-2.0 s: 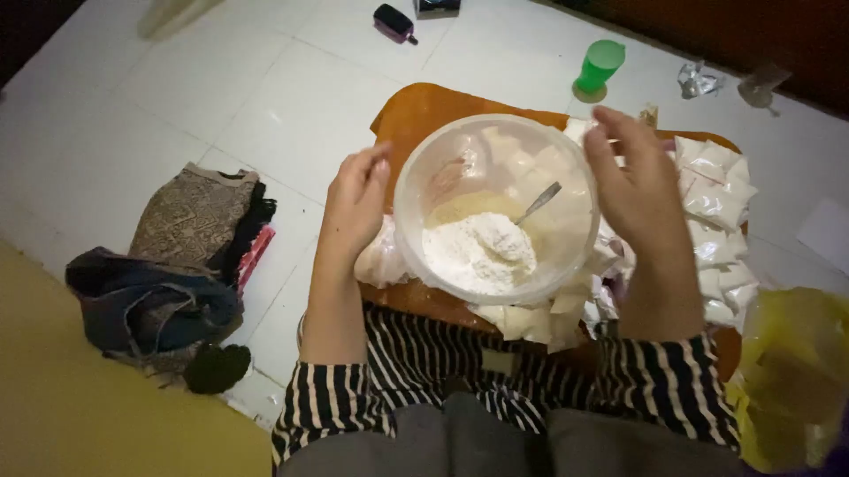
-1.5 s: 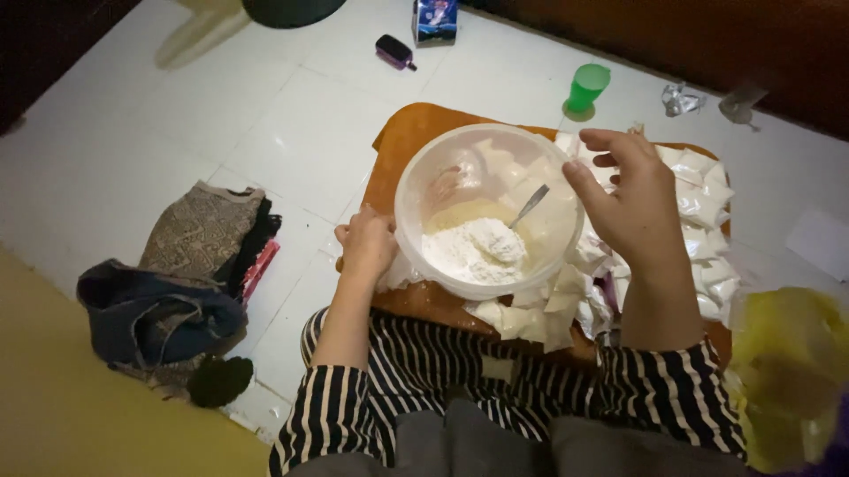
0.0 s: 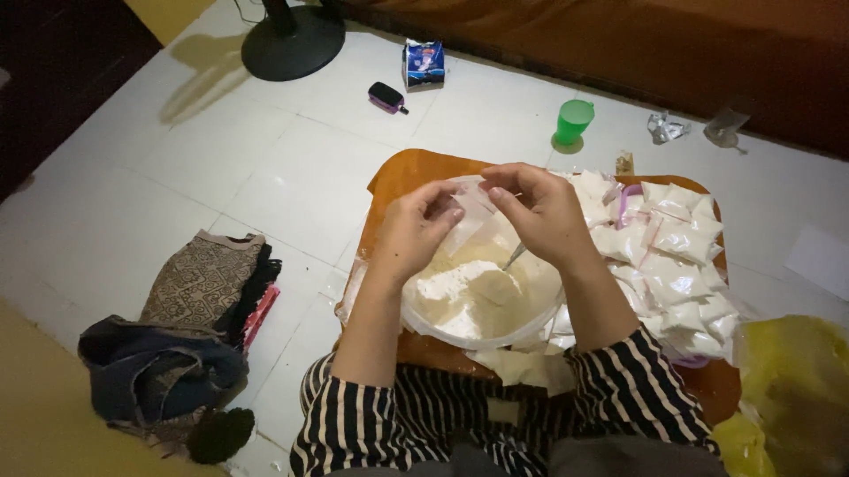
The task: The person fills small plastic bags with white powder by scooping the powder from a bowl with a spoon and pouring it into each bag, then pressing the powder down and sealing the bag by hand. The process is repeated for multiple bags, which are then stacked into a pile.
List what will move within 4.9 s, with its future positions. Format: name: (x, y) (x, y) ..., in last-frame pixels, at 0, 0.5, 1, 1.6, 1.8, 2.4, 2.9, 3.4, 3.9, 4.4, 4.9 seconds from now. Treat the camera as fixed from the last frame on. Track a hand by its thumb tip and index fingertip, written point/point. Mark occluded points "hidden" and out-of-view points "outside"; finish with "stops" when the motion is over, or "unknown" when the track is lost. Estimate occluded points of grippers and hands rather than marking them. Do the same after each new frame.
small clear plastic zip bag: (468, 212) (468, 221) (465, 213) (472, 218) (469, 220) (469, 226) (470, 220) (447, 195) (446, 194) (451, 199) (461, 211)
long metal spoon: (515, 254) (515, 254) (515, 254) (515, 254) (515, 254) (515, 254) (515, 254) (506, 249) (499, 245) (548, 222) (555, 212)
left hand: (459, 220)/(460, 193) (456, 217)/(442, 209) (479, 232)/(465, 231) (469, 233)/(460, 233) (502, 270)/(477, 174) (489, 248)/(476, 213) (490, 243)/(470, 202) (475, 213)/(447, 182) (475, 212)/(446, 182) (473, 217)/(452, 189) (482, 232)/(459, 198)
right hand: (493, 193)/(484, 173) (490, 213)/(492, 180) (476, 232)/(483, 197) (492, 216)/(499, 194) (491, 215)/(504, 198) (492, 216)/(501, 197) (498, 197)/(509, 183) (536, 252)/(530, 259) (518, 224)/(507, 219) (588, 198)/(595, 175) (609, 191)/(618, 169)

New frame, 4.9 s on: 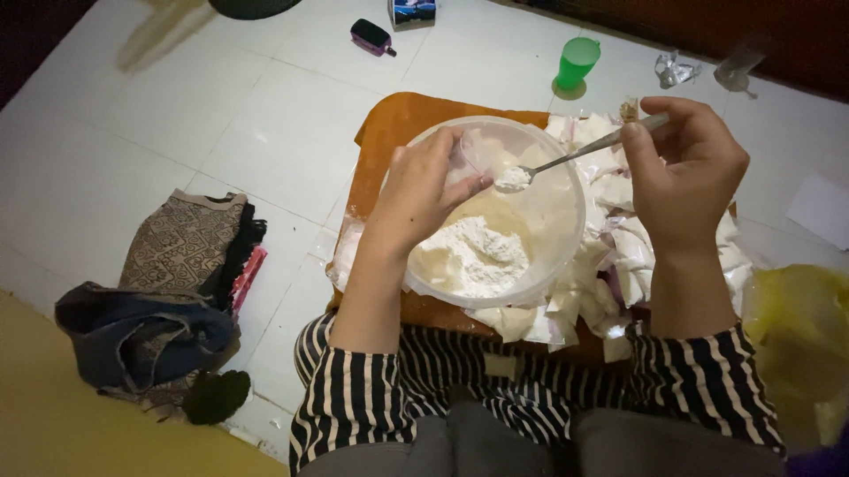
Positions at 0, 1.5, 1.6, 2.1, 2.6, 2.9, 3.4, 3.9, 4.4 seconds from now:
small clear plastic zip bag: (467, 158) (473, 162) (472, 162) (470, 162) (471, 159) (455, 140) (454, 143) (454, 144) (458, 156)
long metal spoon: (578, 152) (595, 114) (593, 113) (539, 130) (528, 158) (591, 156) (516, 193) (498, 196) (582, 135)
left hand: (490, 181)/(465, 144) (492, 191)/(469, 153) (491, 192)/(470, 153) (494, 185)/(472, 149) (495, 175)/(476, 155) (481, 153)/(458, 138) (477, 155)/(455, 136) (478, 154)/(454, 138) (486, 171)/(459, 156)
right hand: (634, 130)/(647, 103) (674, 74)/(697, 43) (667, 74)/(687, 46) (576, 107)/(596, 86) (562, 152)/(543, 146) (704, 87)/(676, 107) (530, 158)/(526, 168) (514, 152)/(508, 169) (660, 80)/(645, 84)

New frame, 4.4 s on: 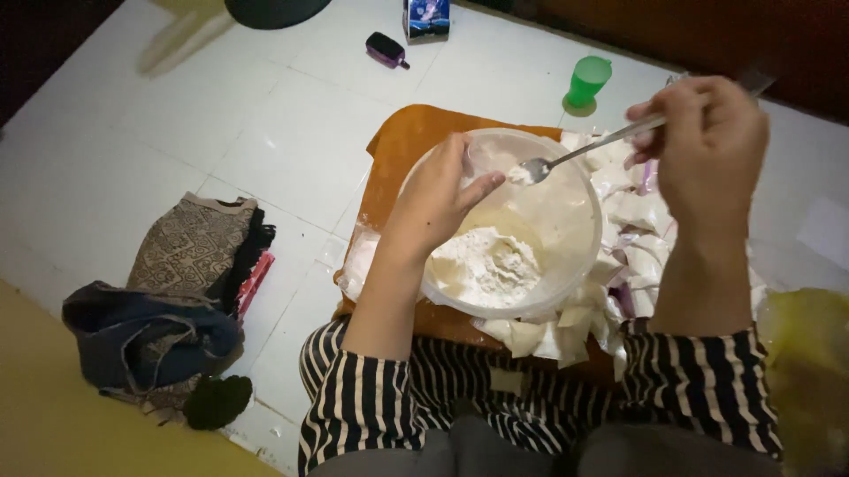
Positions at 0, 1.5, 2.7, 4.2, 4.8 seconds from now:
long metal spoon: (597, 143) (601, 138) (524, 178) (531, 165) (544, 177)
left hand: (500, 177)/(472, 162) (491, 161)/(474, 146) (495, 166)/(468, 150) (500, 179)/(479, 165) (495, 169)/(470, 158)
right hand: (675, 91)/(660, 95) (708, 102)/(690, 104) (556, 124)/(549, 134) (560, 166)/(556, 166) (569, 142)/(560, 146)

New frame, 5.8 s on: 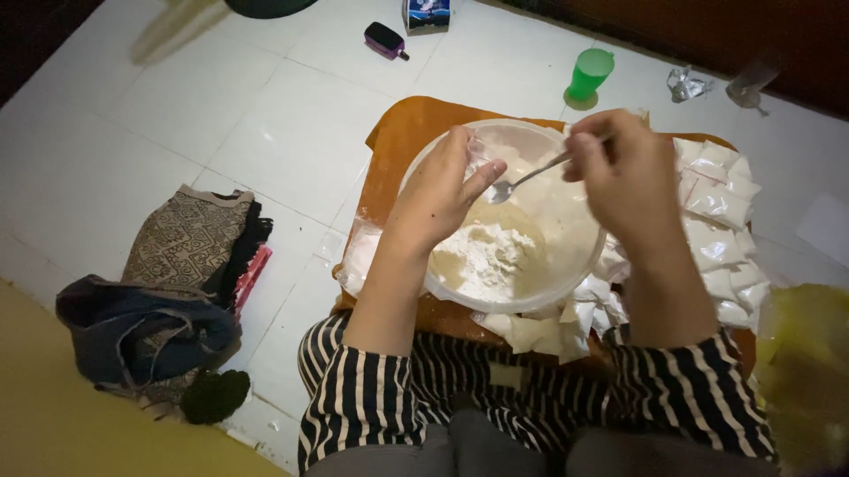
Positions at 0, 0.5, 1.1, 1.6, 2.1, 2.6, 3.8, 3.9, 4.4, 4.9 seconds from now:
long metal spoon: (545, 167) (617, 124) (554, 158) (620, 134) (512, 197) (522, 181) (546, 156) (557, 155) (584, 152) (512, 201)
left hand: (502, 162)/(474, 152) (503, 180)/(490, 142) (506, 174)/(489, 150) (500, 163)/(479, 145) (503, 164)/(478, 153) (502, 167)/(475, 156) (504, 175)/(481, 151) (503, 174)/(482, 152) (497, 165)/(478, 150) (499, 165)/(474, 152)
right hand: (583, 137)/(574, 133) (704, 93)/(706, 84) (588, 157)/(588, 159) (688, 110)/(686, 99) (525, 175)/(519, 174) (558, 155)/(542, 147) (578, 144)/(568, 144) (594, 147)/(589, 156) (631, 123)/(629, 107) (523, 175)/(518, 177)

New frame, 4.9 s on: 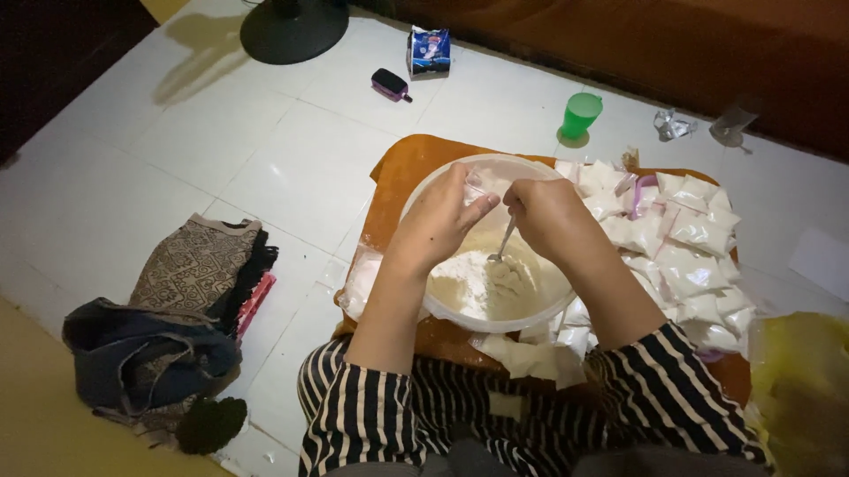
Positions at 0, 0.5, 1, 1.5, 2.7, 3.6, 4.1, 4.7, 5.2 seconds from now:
long metal spoon: (508, 231) (514, 212) (517, 211) (522, 210) (604, 157) (525, 194) (592, 172) (502, 234) (511, 208)
right hand: (517, 206)/(513, 208) (543, 175)/(531, 168) (545, 174)/(536, 163) (548, 170)/(548, 152) (691, 112)/(680, 107) (546, 185)/(529, 181) (645, 144)/(624, 146) (508, 214)/(505, 214) (540, 167)/(528, 183)

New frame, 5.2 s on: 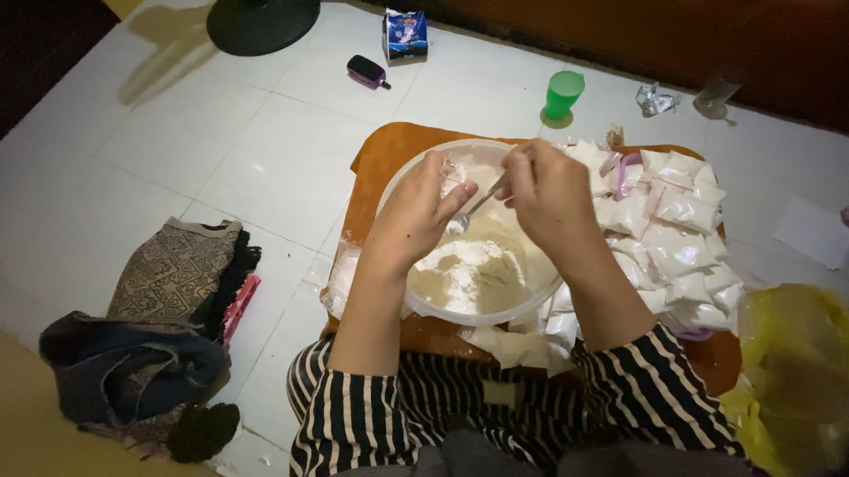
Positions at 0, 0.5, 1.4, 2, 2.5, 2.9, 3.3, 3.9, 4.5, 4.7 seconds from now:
long metal spoon: (488, 195) (556, 149) (512, 167) (575, 143) (482, 225) (481, 211) (502, 186) (561, 140) (498, 175) (507, 176)
left hand: (474, 179)/(452, 176) (472, 185)/(450, 168) (476, 194)/(458, 187) (467, 184)/(453, 167) (475, 182)/(453, 178) (473, 183)/(449, 175) (478, 185)/(451, 174) (475, 196)/(453, 175) stops
right hand: (515, 150)/(505, 168) (638, 113)/(621, 113) (559, 136)/(543, 143) (670, 122)/(649, 126) (492, 186)/(489, 194) (502, 171)/(492, 183) (559, 134)/(537, 142) (656, 96)/(637, 102) (544, 178)/(528, 174) (553, 195)/(536, 208)

